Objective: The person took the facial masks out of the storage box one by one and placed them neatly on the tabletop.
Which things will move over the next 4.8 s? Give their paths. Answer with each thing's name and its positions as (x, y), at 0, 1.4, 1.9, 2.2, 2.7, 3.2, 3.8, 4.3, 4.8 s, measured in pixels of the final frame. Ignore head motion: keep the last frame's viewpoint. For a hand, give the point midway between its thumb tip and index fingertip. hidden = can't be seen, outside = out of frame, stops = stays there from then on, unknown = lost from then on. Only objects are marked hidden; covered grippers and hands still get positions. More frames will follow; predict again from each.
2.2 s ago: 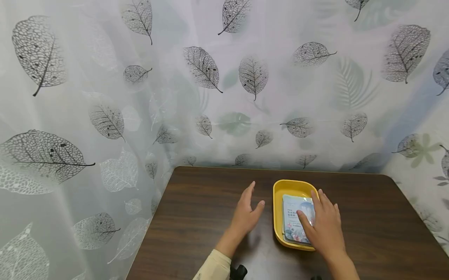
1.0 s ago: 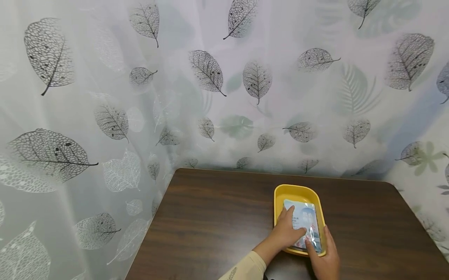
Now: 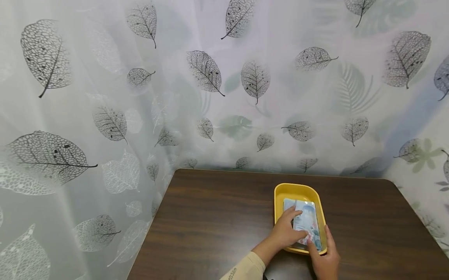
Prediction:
blue floral facial mask packet: (302, 224) (272, 192) (253, 197) (251, 206) stops
left hand: (307, 222) (267, 193) (248, 197) (245, 206) (250, 209) (250, 210) (249, 205) (268, 191) (292, 205)

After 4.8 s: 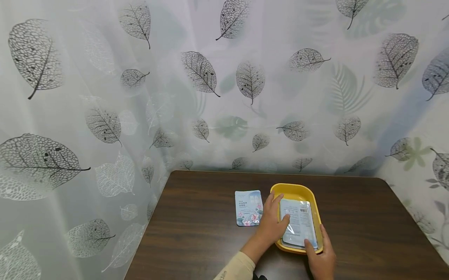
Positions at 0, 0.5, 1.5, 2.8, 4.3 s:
pale blue facial mask packet: (297, 222) (297, 222) (298, 222) (301, 223) (292, 205)
left hand: (288, 205) (299, 216) (303, 223) (302, 217) (288, 202)

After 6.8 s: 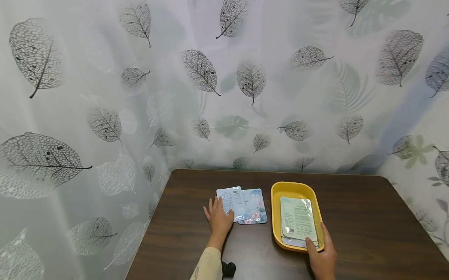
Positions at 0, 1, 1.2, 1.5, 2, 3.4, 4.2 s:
left hand: (227, 204) (226, 201) (229, 192) (246, 180) (286, 192) (303, 211) (301, 211)

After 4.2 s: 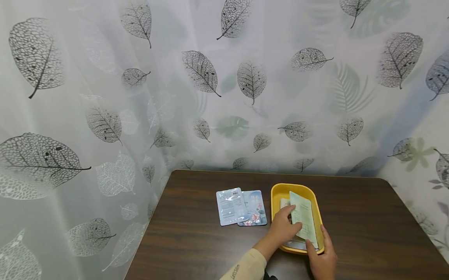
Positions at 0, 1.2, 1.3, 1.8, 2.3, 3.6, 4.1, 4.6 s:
light green facial mask packet: (301, 218) (297, 208) (295, 206) (288, 198) (274, 190) (234, 185) (223, 191) (220, 204)
left hand: (301, 214) (293, 207) (290, 205) (283, 197) (268, 190) (227, 186) (217, 192) (214, 203)

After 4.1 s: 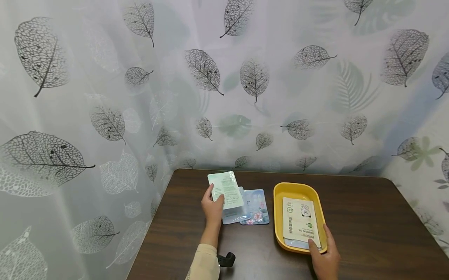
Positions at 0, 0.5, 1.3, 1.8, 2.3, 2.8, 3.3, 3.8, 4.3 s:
light green facial mask packet: (226, 190) (223, 202) stops
left hand: (219, 190) (217, 201) (216, 204) (218, 204) (220, 203) (222, 192) (244, 186) (281, 196) (297, 204)

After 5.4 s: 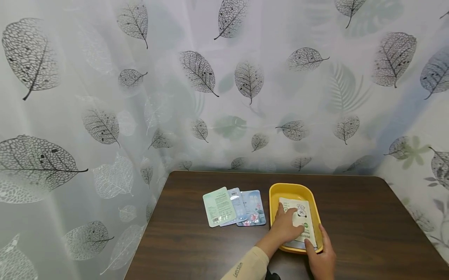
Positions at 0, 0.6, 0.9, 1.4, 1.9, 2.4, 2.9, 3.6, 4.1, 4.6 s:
cream facial mask packet: (297, 221) (298, 219) (299, 218) (300, 217) (300, 213) (296, 205) (294, 200) (288, 192) (275, 188) (267, 187)
left hand: (304, 219) (302, 215) (302, 216) (301, 215) (296, 213) (291, 208) (290, 203) (281, 196) (270, 192) (260, 191)

